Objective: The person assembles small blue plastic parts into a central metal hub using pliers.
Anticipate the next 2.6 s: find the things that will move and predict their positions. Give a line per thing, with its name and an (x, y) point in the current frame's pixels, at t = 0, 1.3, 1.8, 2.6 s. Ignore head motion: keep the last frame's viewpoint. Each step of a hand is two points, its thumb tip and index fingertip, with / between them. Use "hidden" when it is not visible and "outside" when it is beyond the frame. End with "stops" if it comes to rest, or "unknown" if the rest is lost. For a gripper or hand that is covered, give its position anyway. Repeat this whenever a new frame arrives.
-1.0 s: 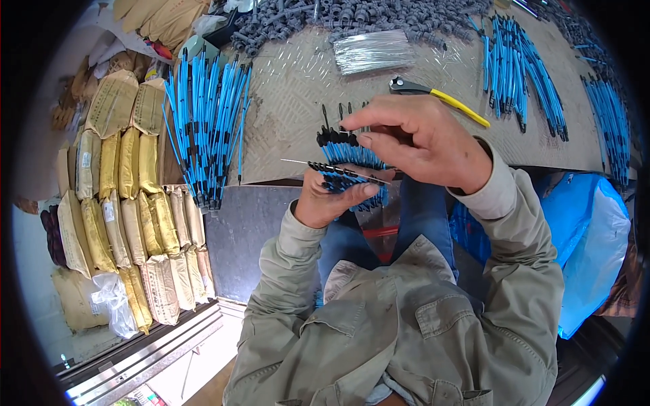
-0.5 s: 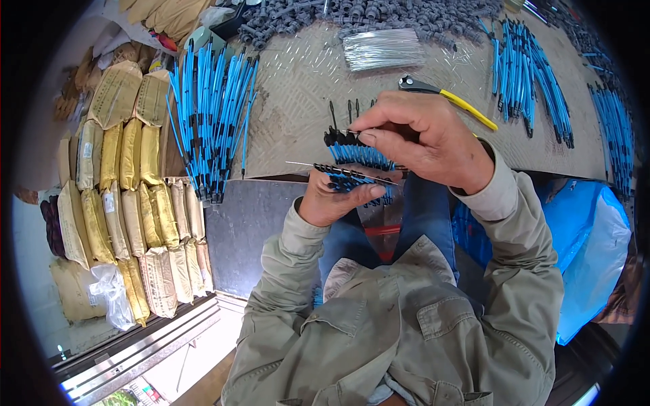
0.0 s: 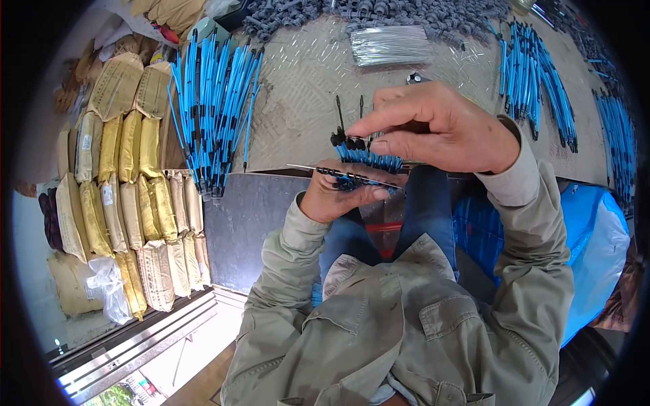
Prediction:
bundle of blue ribs with black tips threaded on a wire: (364, 164) (359, 164) (357, 162) (342, 178)
left hand: (386, 198)/(395, 179) (384, 199)/(393, 179) (376, 194)/(378, 174) (360, 212)/(370, 189)
right hand: (384, 148)/(361, 135) (366, 143)/(349, 129) (357, 142)/(339, 129) (350, 157)/(335, 142)

